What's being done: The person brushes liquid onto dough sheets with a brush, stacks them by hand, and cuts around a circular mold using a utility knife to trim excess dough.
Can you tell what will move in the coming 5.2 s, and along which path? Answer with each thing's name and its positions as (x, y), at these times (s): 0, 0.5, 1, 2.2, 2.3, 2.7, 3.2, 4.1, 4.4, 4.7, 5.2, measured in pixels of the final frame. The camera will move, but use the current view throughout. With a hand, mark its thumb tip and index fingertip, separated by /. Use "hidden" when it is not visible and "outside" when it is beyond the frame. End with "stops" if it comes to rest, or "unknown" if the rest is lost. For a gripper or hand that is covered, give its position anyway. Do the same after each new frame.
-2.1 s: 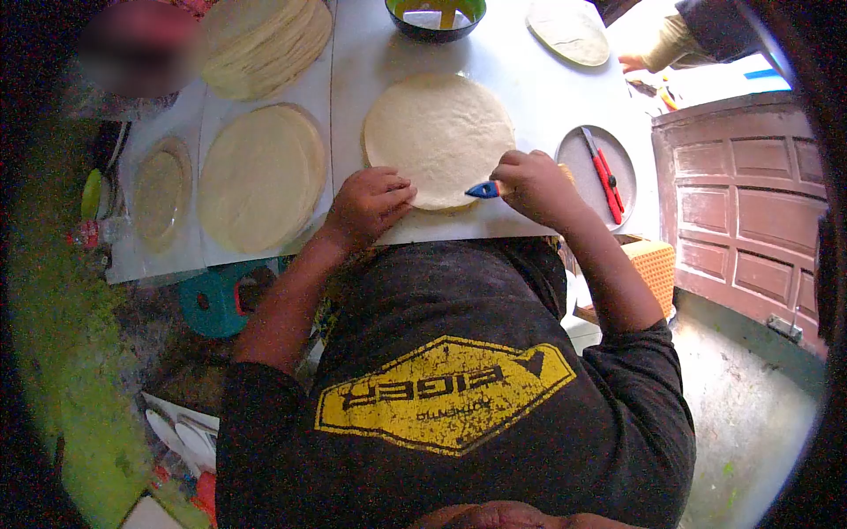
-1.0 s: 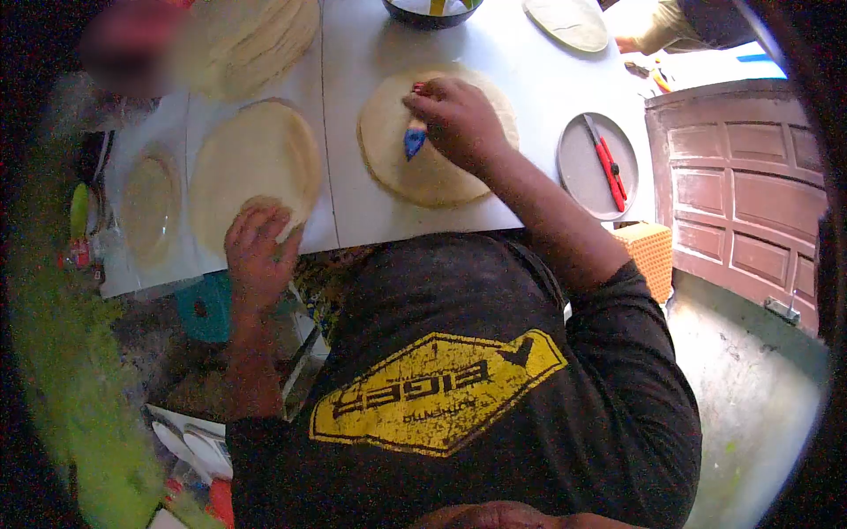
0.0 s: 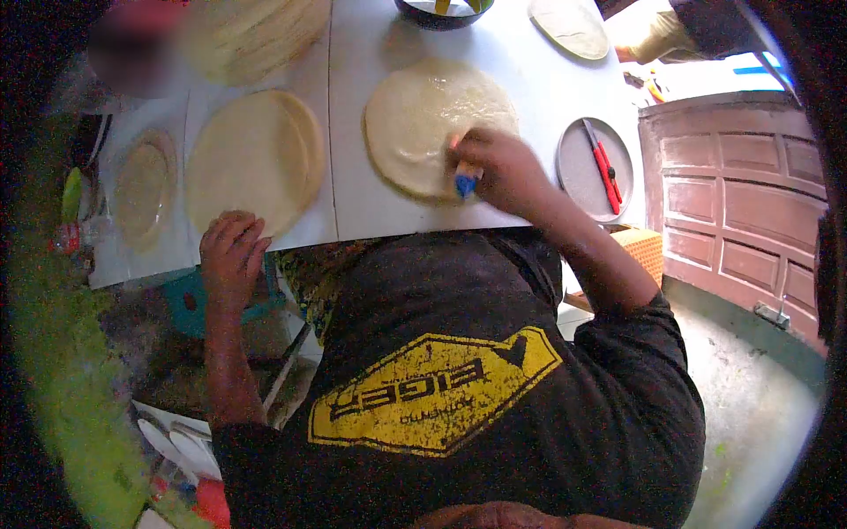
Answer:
pastry brush with blue-tipped handle: (463, 168) (404, 105) (486, 117) (268, 99) (262, 91) (242, 83) (239, 105) (196, 120) (194, 129) (201, 126) (479, 11)
round dough sheet: (251, 167) (251, 167) (251, 167) (247, 171) (247, 170) (241, 171) (245, 174) (217, 182) (215, 190) (212, 189) (297, 145)
left hand: (263, 241)/(258, 222) (261, 243)/(257, 225) (240, 255)/(231, 227) (209, 125)/(207, 111) (207, 124)/(206, 113) (197, 127)/(198, 121) (201, 135)/(198, 131) (151, 165)/(156, 160) (164, 193)/(168, 189) (145, 224)/(149, 220) (144, 175)/(149, 152)
right hand: (469, 168)/(455, 155) (410, 102)/(396, 84) (480, 112)/(470, 100) (273, 107)/(275, 98) (265, 106)/(270, 95) (233, 114)/(246, 89) (241, 109)/(248, 98) (217, 121)/(231, 112) (211, 135)/(215, 128) (209, 147)/(215, 128) (391, 69)/(378, 19)

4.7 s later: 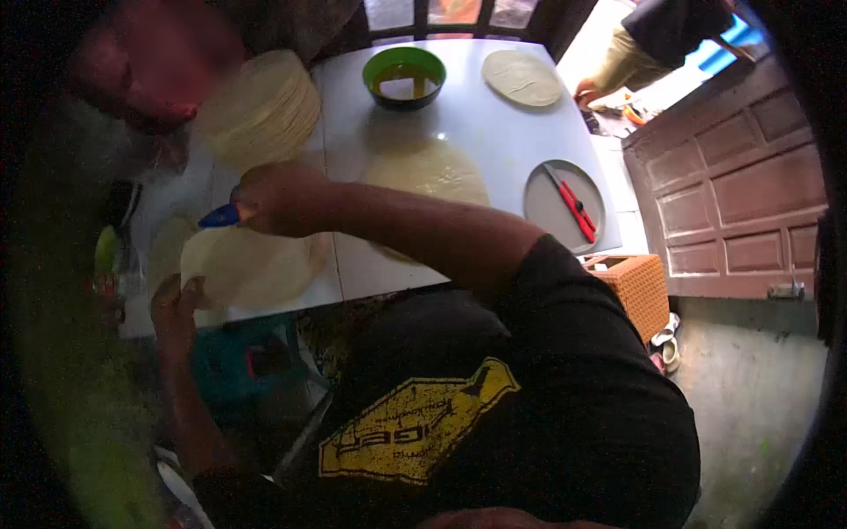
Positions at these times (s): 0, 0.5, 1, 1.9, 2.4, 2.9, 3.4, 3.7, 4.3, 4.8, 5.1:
pastry brush with blue-tipped handle: (241, 212) (398, 127) (555, 204) (451, 145) (457, 146) (470, 170) (478, 170) (479, 169) (449, 142) (366, 204) (403, 170)
round dough sheet: (249, 262) (311, 224) (417, 238) (418, 209) stops
left hand: (194, 284)/(196, 283) (208, 242)/(208, 227) (356, 254)/(348, 237) (382, 168)/(377, 171) (380, 221)/(359, 185) (396, 251)/(390, 232) (391, 244)/(387, 235) (392, 248)/(389, 243) (411, 264)/(410, 228) (397, 289)/(391, 254) (395, 287)/(389, 258)
right hand: (248, 228)/(251, 214) (354, 177)/(345, 144) (506, 202)/(505, 188) (447, 152)/(455, 151) (451, 160)/(458, 156) (467, 192)/(471, 175) (471, 194)/(476, 181) (473, 193)/(477, 182) (442, 153)/(448, 150) (383, 201)/(384, 194) (410, 167)/(404, 157)

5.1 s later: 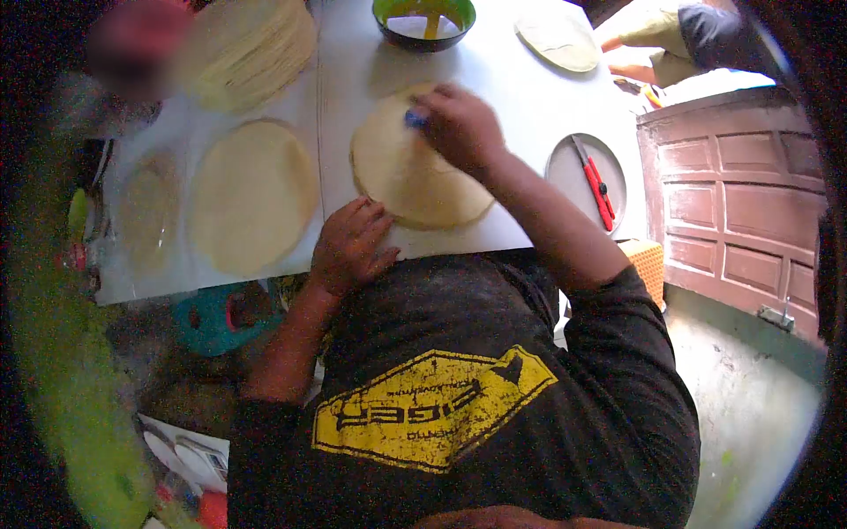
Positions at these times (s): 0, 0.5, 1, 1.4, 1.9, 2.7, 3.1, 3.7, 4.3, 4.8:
pastry brush with blue-tipped handle: (420, 115) (446, 171) (437, 249) (436, 188) (434, 183) (469, 203) (397, 147) (418, 165) (298, 220) (279, 210)
left hand: (394, 250)/(389, 217) (386, 246)/(385, 221) (384, 244)/(382, 220) (385, 243)/(381, 218) (383, 241)/(379, 219) (383, 240)/(379, 217) (381, 240)/(378, 220) (277, 270)/(266, 249) (262, 273)/(256, 256) (237, 248)/(233, 233)
right hand: (428, 113)/(422, 100) (437, 183)/(425, 171) (444, 243)/(427, 230) (437, 196)/(424, 185) (438, 175)/(418, 160) (477, 204)/(461, 190) (410, 146)/(399, 137) (410, 170)/(398, 161) (306, 223)/(300, 213) (280, 213)/(277, 203)

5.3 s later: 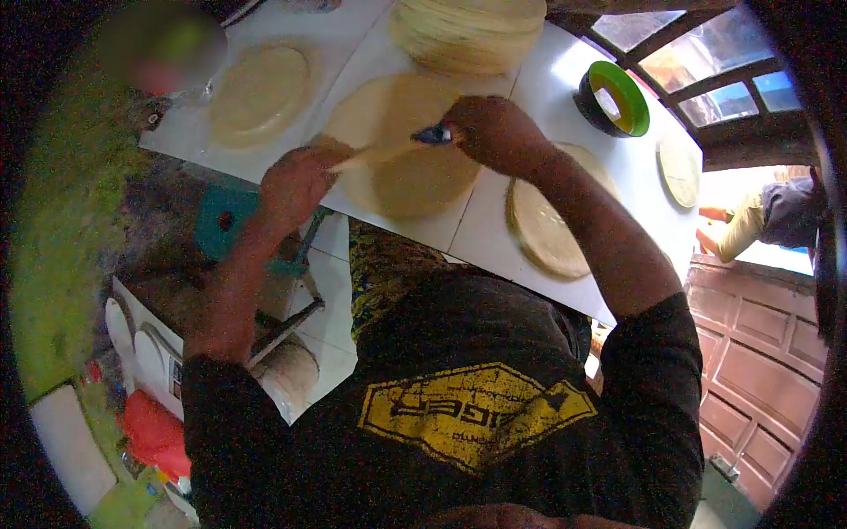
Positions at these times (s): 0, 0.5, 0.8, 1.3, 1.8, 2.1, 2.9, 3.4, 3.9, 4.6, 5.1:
pastry brush with blue-tipped handle: (451, 134) (528, 157) (573, 175) (637, 207) (584, 255) (578, 264) (577, 267) (650, 184) (604, 115) (595, 150) (595, 150)
round dough sheet with crease: (392, 143) outside (527, 51) (569, 155) (535, 184) (528, 189) (528, 190) (519, 205) (519, 205) (485, 227) (489, 220)
left hand: (334, 179)/(340, 157) outside outside (525, 153)/(537, 144) (477, 211)/(495, 205) (472, 220)/(489, 213) (473, 225)/(489, 218) (469, 238)/(479, 228) (496, 299)/(529, 254) (453, 341)/(467, 331) (466, 318)/(471, 309)
right hand: (459, 141)/(448, 125) outside (657, 62)/(660, 57) (620, 205)/(625, 198) (582, 251)/(578, 241) (576, 260)/(572, 252) (575, 263)/(571, 253) (631, 174)/(631, 177) (604, 98)/(595, 107) (513, 352)/(516, 340) (513, 328)/(516, 320)

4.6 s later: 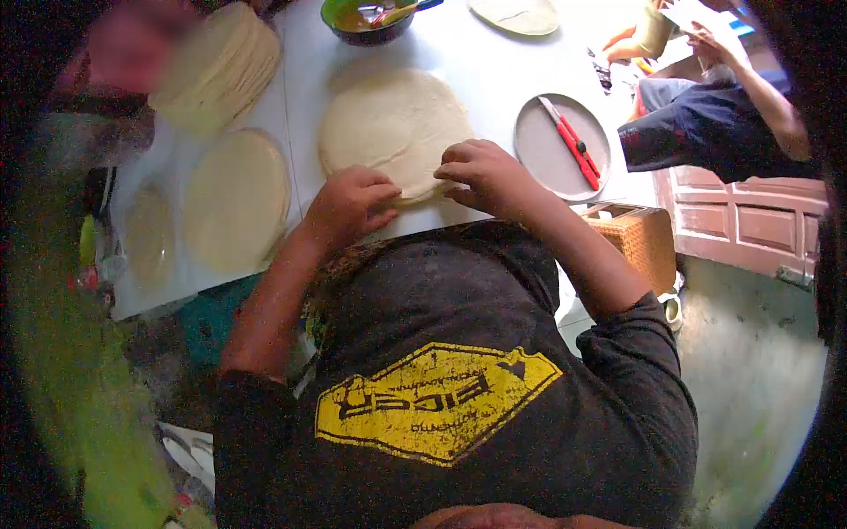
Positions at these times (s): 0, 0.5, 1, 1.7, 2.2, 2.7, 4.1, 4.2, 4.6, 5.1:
left hand: (394, 213)/(396, 195) (399, 193)/(397, 182) (400, 187)/(398, 180) (410, 186)/(408, 178) (404, 191)/(407, 182) (404, 194)/(403, 181) (387, 189)/(384, 183) (386, 180)/(384, 173) (394, 187)/(393, 178) (400, 192)/(398, 183)
right hand: (453, 191)/(444, 175) (450, 180)/(446, 170) (445, 180)/(441, 172) (450, 181)/(449, 166) (581, 135)/(589, 107) (473, 165)/(458, 143) unknown

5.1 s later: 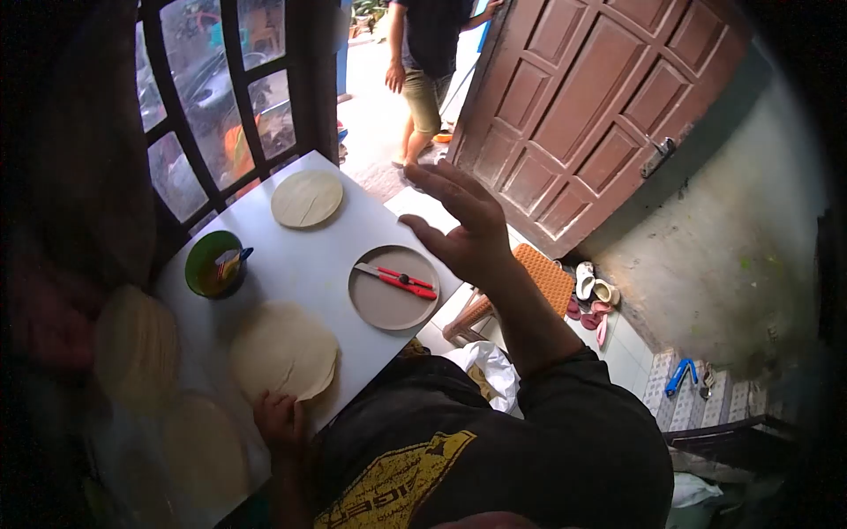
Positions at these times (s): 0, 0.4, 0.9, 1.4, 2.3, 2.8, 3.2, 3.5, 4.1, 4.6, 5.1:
right hand: (401, 241)/(404, 164) (394, 239)/(400, 165) (337, 379)/(319, 371) (337, 377)/(328, 369) (338, 358)/(321, 336) (352, 331)/(332, 306) (334, 386)/(321, 379) (326, 384)/(321, 378) (325, 389)/(324, 384) stops

